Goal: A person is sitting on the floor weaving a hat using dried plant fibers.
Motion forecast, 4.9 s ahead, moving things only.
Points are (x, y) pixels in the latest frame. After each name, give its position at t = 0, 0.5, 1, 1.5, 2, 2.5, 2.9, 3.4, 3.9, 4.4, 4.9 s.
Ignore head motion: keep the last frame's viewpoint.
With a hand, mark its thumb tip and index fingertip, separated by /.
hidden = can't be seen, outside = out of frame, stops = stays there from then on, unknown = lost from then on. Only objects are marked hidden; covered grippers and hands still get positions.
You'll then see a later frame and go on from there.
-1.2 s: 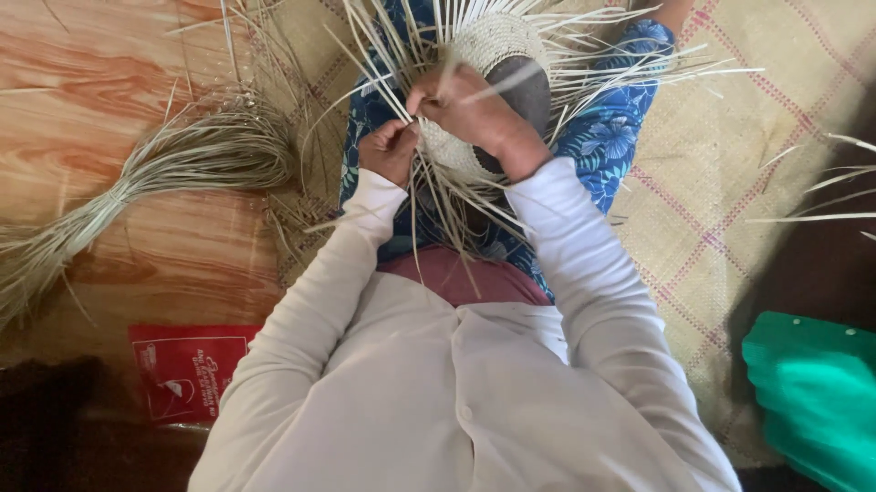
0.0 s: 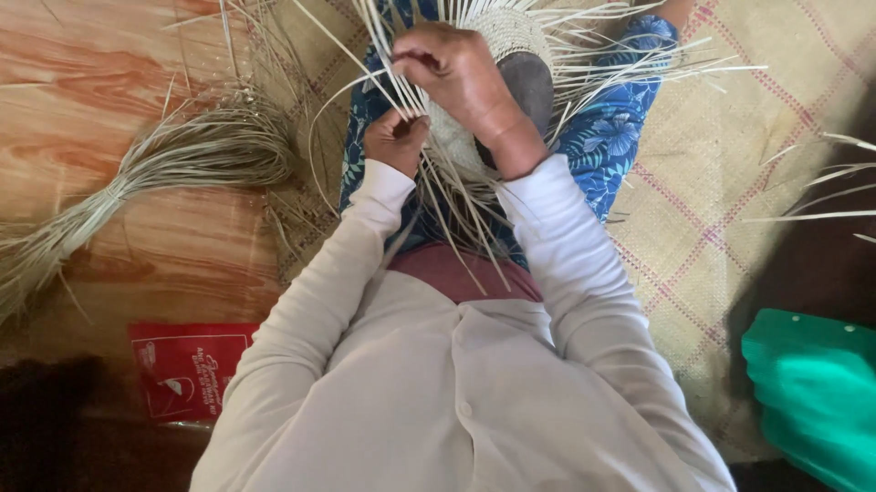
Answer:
left hand: (424, 125)/(424, 119) (418, 122)/(421, 116) (414, 107)/(435, 99) (430, 126)/(416, 112) (431, 112)/(415, 97) (415, 134)/(411, 133) (402, 137)/(403, 128) stops
right hand: (397, 66)/(400, 68) (430, 156)/(418, 154) (447, 220)/(450, 216) (496, 188)/(480, 184) (426, 107)/(421, 109) (339, 231)/(320, 216) (447, 134)/(444, 138) (438, 141)/(442, 139) (422, 145)/(438, 141) (438, 141)/(448, 146) (464, 130)/(456, 136)

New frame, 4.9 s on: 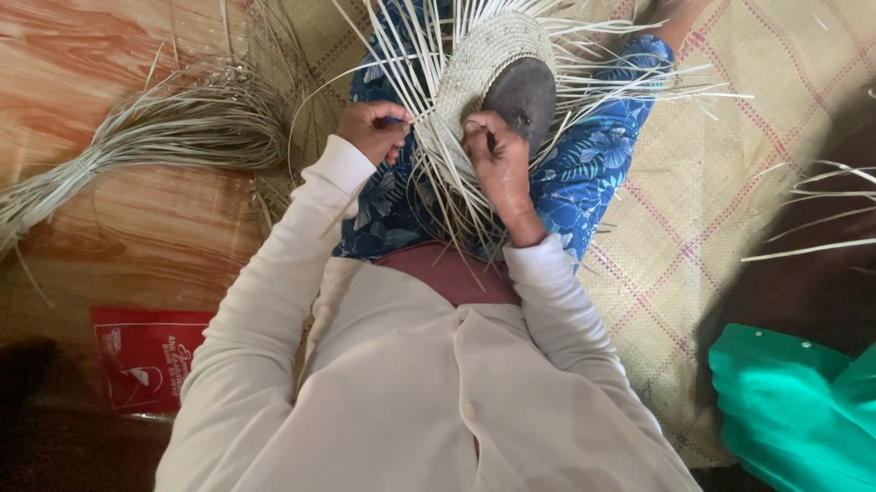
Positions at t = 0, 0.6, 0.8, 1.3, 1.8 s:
right hand: (474, 126)/(465, 132) (489, 151)/(467, 135) (490, 149)/(468, 135) (481, 148)/(466, 140) (461, 141)/(460, 136)

